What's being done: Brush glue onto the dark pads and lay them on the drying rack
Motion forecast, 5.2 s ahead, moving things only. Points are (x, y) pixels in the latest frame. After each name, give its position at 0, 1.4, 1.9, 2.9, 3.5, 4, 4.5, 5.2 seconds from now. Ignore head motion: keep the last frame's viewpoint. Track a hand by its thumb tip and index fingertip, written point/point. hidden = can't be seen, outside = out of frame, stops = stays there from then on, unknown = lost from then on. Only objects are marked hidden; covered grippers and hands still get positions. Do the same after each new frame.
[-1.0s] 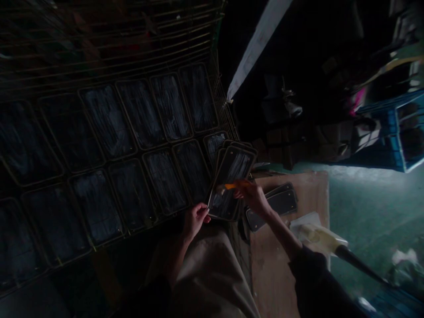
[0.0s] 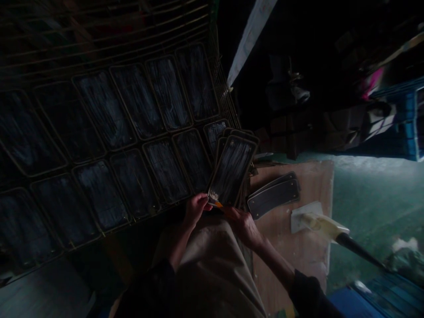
orange-handled glue brush: (219, 205) (252, 173) (283, 164) hidden hidden (266, 183) (332, 245) (327, 236)
dark pad with tan edging: (232, 170) (230, 175) (232, 176) (22, 128) (17, 136) stops
left hand: (210, 197)/(209, 196) (215, 198)/(211, 196) (216, 200)/(215, 194) outside outside (110, 193)/(110, 190) (221, 206)/(211, 200) (224, 208)/(212, 202)
right hand: (227, 217)/(221, 210) (262, 185)/(257, 178) (267, 181)/(265, 171) unknown

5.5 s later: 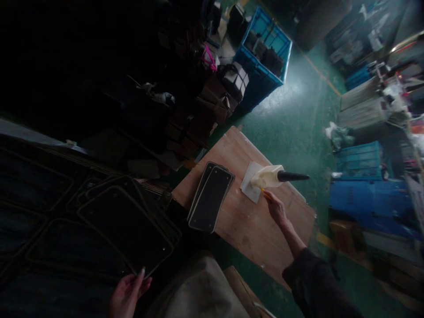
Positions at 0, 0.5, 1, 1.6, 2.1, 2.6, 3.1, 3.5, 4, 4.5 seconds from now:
orange-handled glue brush: (264, 193) (271, 191) (261, 203) (85, 223) (130, 279) (60, 242) (81, 272) (91, 252) (109, 255) (123, 281)
left hand: (148, 273)/(138, 275) (147, 273)/(137, 275) (140, 272)/(136, 274) (126, 279)/(127, 278) (122, 281)/(125, 277) (119, 284)/(125, 276) (117, 283)/(124, 274) (117, 283)/(124, 274) (117, 283)/(124, 274) (120, 281)/(126, 272)
right hand: (264, 197)/(264, 192) (278, 191)/(274, 190) (269, 201)/(264, 202) (97, 235)/(93, 228) (136, 289)/(137, 284) (69, 246)/(74, 237) (90, 280)/(90, 274) (98, 250)/(101, 244) (120, 266)/(116, 262) (134, 274)/(134, 271)

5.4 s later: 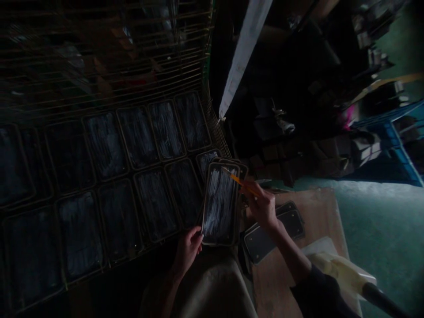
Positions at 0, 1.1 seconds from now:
orange-handled glue brush: (235, 178) (236, 242)
right hand: (245, 189)/(240, 182) (247, 263)/(239, 256)

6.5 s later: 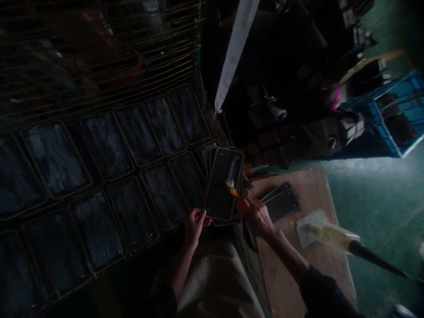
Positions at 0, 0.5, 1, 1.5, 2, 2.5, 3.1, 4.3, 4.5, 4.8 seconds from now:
orange-handled glue brush: (234, 192) (233, 184) (220, 183) (224, 169) (213, 221) (233, 167) (243, 200) (236, 188) (248, 160) (234, 161)
right hand: (239, 206)/(234, 199) (241, 185)/(237, 182) (224, 196)/(220, 190) (229, 181)/(226, 176) (226, 225)/(221, 222) (240, 179)/(236, 173) (252, 209)/(248, 207) (246, 189)/(241, 188) (256, 167)/(252, 163) (244, 173)/(239, 167)

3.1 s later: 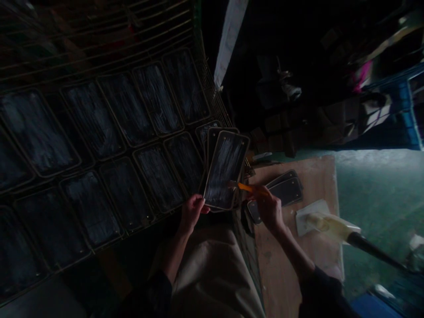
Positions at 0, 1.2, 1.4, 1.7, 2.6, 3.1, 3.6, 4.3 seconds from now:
orange-handled glue brush: (243, 187) (236, 173) (253, 142) (236, 143) (234, 184) (221, 189) (251, 158) (235, 206)
right hand: (253, 197)/(248, 194) (248, 175)/(242, 174) (261, 151)/(258, 146) (246, 157)/(241, 150) (244, 192)/(239, 189) (230, 199)/(226, 195) (257, 171)/(255, 165) (245, 219)/(240, 212)

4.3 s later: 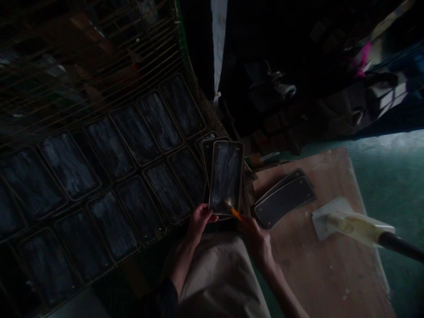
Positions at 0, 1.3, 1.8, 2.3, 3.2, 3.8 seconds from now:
orange-handled glue brush: (235, 213) hidden hidden hidden (320, 219) (371, 239)
dark pad with tan edging: (226, 178) (88, 149) (88, 149) (88, 149) hidden hidden
left hand: (214, 209)/(211, 207) (75, 177)/(76, 173) (99, 176)/(94, 180) (157, 192)/(159, 190) (215, 182)/(205, 173) (224, 183)/(208, 174)

